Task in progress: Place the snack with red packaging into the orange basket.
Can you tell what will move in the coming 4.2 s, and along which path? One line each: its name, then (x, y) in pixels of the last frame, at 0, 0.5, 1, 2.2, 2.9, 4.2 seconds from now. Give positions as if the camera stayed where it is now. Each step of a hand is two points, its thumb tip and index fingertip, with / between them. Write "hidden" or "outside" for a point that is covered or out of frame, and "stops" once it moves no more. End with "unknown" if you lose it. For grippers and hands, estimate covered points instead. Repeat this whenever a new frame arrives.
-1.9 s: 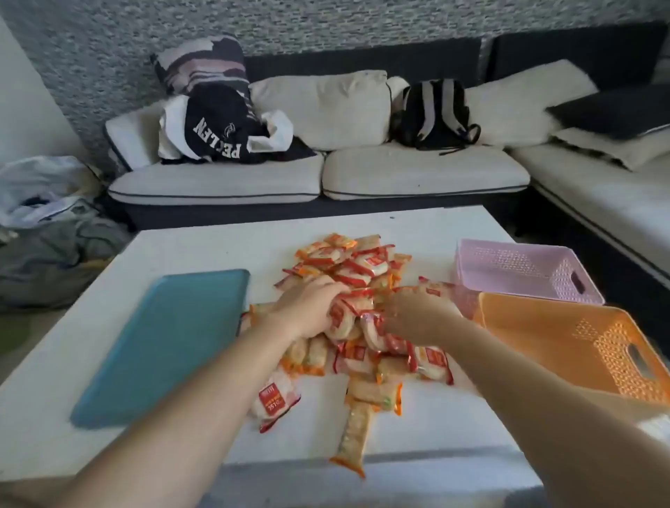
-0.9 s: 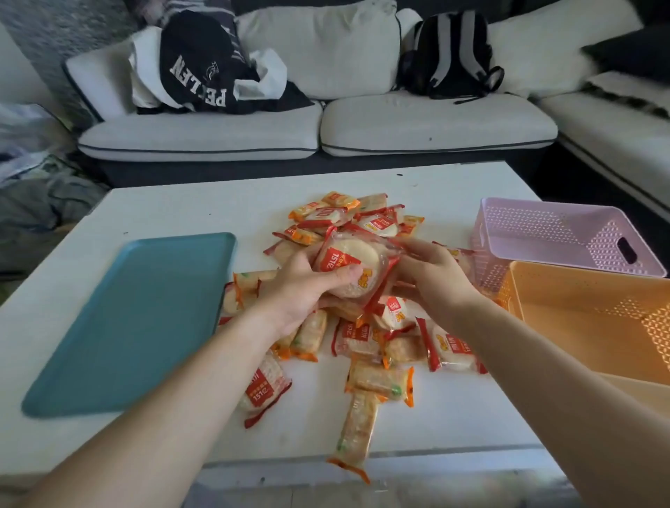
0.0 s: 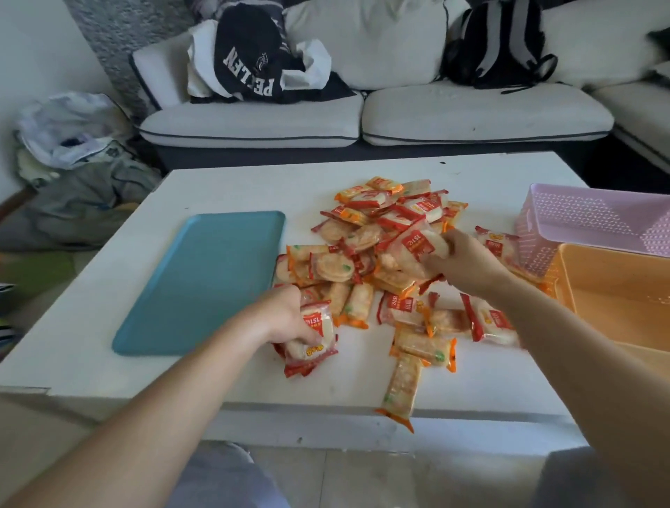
bunch of red snack packets: (312, 333) (403, 302) (417, 303) (642, 285) (533, 293) (527, 280)
bunch of red snack packets: (416, 251) (482, 324) (478, 263) outside (584, 323) (573, 310)
left hand: (324, 348)/(301, 321) (425, 313)/(402, 296) (436, 305)/(404, 292) outside/(605, 249) (541, 287)/(512, 287) (528, 273)/(525, 269)
right hand: (423, 260)/(432, 253) (482, 336)/(472, 306) (470, 271)/(476, 270) outside/(663, 279) (553, 325)/(559, 302) (580, 291)/(572, 288)

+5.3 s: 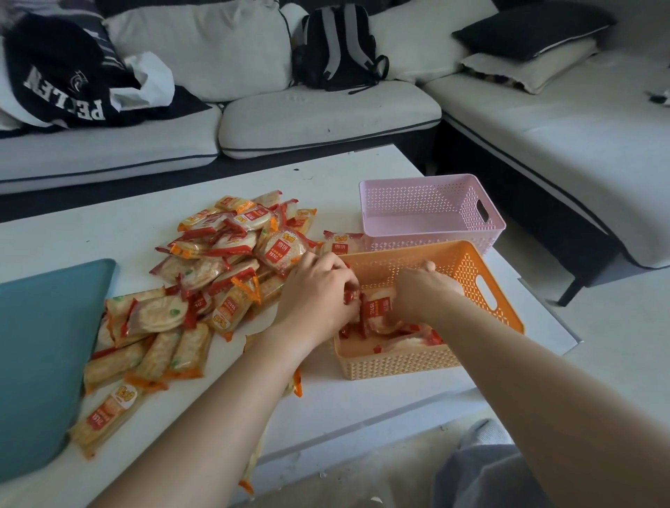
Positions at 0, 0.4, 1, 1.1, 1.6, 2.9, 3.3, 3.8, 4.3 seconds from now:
bunch of red snack packets: (351, 306) (350, 298) (361, 307) (362, 308) (365, 306) (377, 307) (376, 311) (387, 303) (388, 308)
bunch of red snack packets: (383, 312) (375, 293) hidden hidden hidden hidden hidden hidden hidden
red snack packet: (410, 341) (410, 341) (404, 341) (407, 342) (401, 290) hidden hidden hidden hidden
red snack packet: hidden hidden (443, 321) (443, 321) (443, 321) (443, 321) (443, 321) (443, 321) (424, 306)
left hand: (361, 293)/(357, 279) (369, 295)/(350, 262) (370, 299)/(367, 276) (369, 299)/(366, 276) (373, 303)/(366, 277) (382, 305)/(376, 286) (384, 298)/(374, 268) (403, 313)/(386, 264) (374, 306)/(375, 276)
right hand: (386, 320)/(404, 286) (389, 276)/(376, 275) (401, 354)/(396, 345) (411, 369)/(402, 350) (410, 281)/(419, 293) (435, 262)/(429, 246) (385, 284)/(397, 274) (407, 320)/(389, 293) (419, 323)/(436, 304)

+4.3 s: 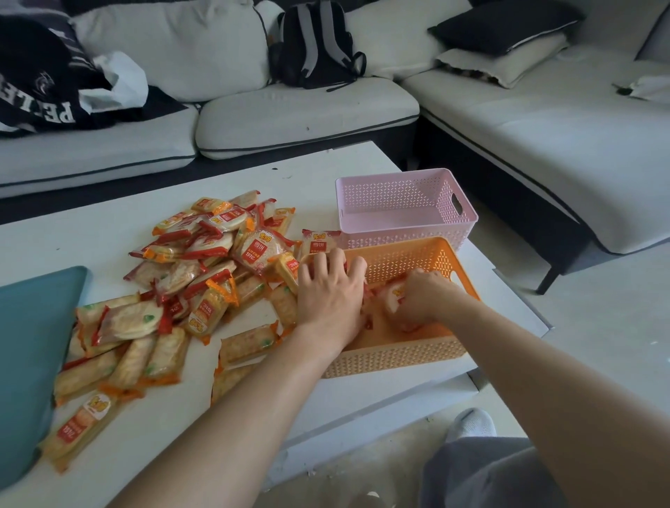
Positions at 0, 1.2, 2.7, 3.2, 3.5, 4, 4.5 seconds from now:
bunch of red snack packets: (365, 304) (332, 287) stops
red snack packet: (396, 301) (368, 283) stops
long orange snack packet: hidden (220, 441) (157, 418) stops
long orange snack packet: (230, 381) (230, 383) (218, 370) stops
bunch of red snack packets: hidden (106, 333) (54, 297) (69, 321) (66, 330) (78, 328) (103, 317)
bunch of red snack packets: hidden hidden (141, 302) (162, 290) (165, 296) (155, 290) (185, 240)
left hand: (351, 302)/(351, 273) (247, 468)/(203, 457) (86, 285)/(65, 280) (85, 304)/(85, 314) (87, 312)/(87, 318) (99, 314)/(90, 316) (115, 295)/(112, 302)
right hand: (396, 318)/(414, 298) (241, 391)/(233, 368) (142, 255)/(140, 274) (155, 299)/(174, 254) (159, 317)/(174, 268) (151, 311)/(172, 257) (161, 256)/(191, 245)

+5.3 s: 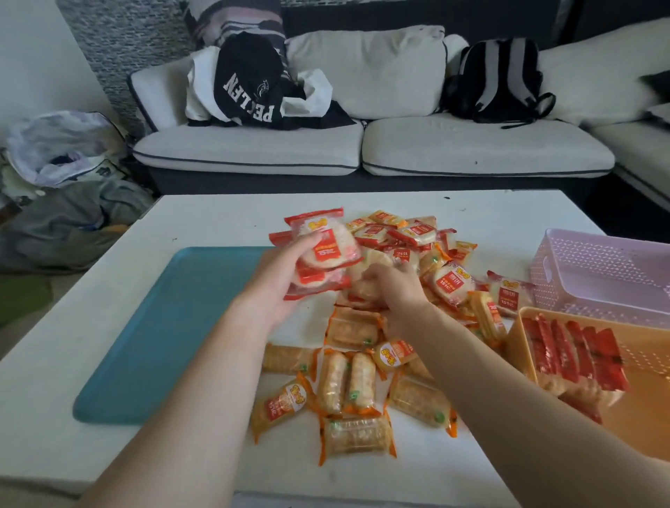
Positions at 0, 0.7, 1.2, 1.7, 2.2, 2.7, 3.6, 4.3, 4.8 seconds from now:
bunch of red snack packets: (319, 251) outside outside outside outside outside outside outside outside
bunch of red snack packets: (371, 278) outside outside outside outside outside outside outside outside
left hand: (323, 240)/(325, 245) outside outside/(666, 395) (664, 372)/(650, 358) (647, 390)/(641, 354) (661, 357)/(665, 352) outside (669, 411)/(655, 365) (633, 389)/(647, 385)
right hand: (361, 273)/(376, 266) outside outside outside outside outside outside outside outside/(669, 352)

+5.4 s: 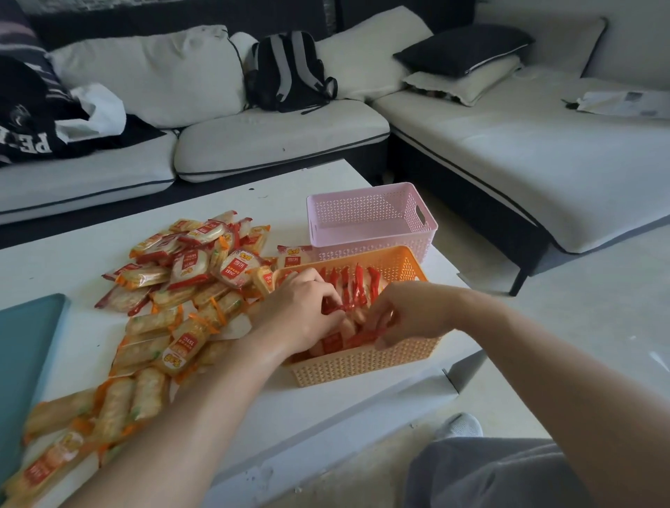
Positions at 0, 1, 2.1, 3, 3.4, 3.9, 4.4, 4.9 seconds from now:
red snack packet: (330, 340) (361, 258) (403, 278) hidden hidden hidden hidden hidden
red snack packet: (366, 335) (398, 281) (413, 270) (402, 279) hidden hidden hidden hidden
bunch of red snack packets: hidden (189, 267) (189, 267) (189, 267) (198, 263) (168, 263) (161, 244) (125, 232)
bunch of red snack packets: hidden (241, 266) (241, 266) (217, 265) (232, 274) (220, 256) (210, 240) (208, 211)
left hand: (349, 308)/(343, 302) (333, 223)/(333, 233) (388, 266)/(389, 258) (158, 301)/(167, 301) (200, 269)/(168, 241) (156, 235)/(165, 242) (160, 227)/(148, 236) (128, 220)/(129, 224)
right hand: (374, 345)/(363, 332) (409, 260)/(399, 244) (419, 275)/(423, 258) (227, 264)/(232, 252) (236, 263)/(227, 243) (165, 238)/(166, 218) (199, 253)/(224, 241) (203, 216)/(213, 217)

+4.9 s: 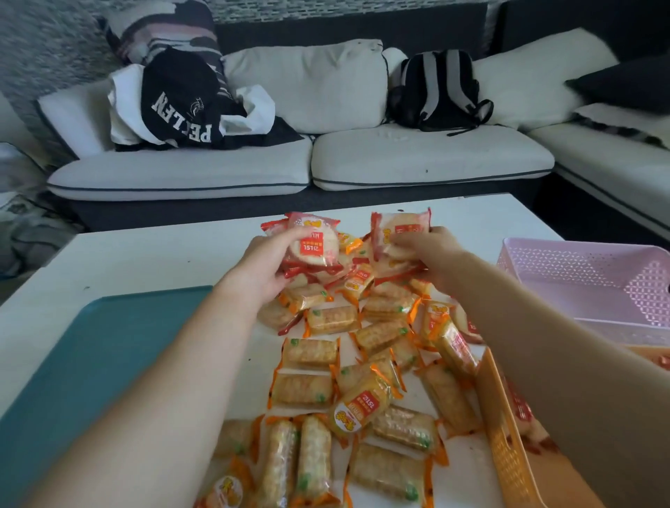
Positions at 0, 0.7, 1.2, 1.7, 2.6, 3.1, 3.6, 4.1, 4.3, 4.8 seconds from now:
bunch of red snack packets: (309, 243) (599, 390) (579, 423) (590, 454) (586, 479) (559, 451) (557, 469) stops
bunch of red snack packets: (400, 237) outside outside outside outside outside outside outside outside outside
red snack packet: hidden hidden hidden (609, 398) outside outside outside (603, 483) (597, 487) (596, 486)
red snack packet: hidden hidden hidden hidden (627, 393) (627, 393) (627, 393) (590, 363) (584, 361) (588, 351)
left hand: (318, 231)/(309, 234) (648, 372)/(513, 285) (650, 434)/(559, 363) (578, 383)/(545, 390) (570, 416)/(564, 421) (561, 423)/(550, 452) (545, 410)/(563, 426) (582, 361)/(517, 303) (573, 346)/(536, 289) (590, 339)/(564, 308)
right hand: (390, 241)/(400, 243) outside (668, 385)/(652, 343) (630, 402)/(577, 352) outside outside outside/(631, 458) (614, 507)/(566, 430) (624, 473)/(539, 425) (660, 424)/(609, 419)

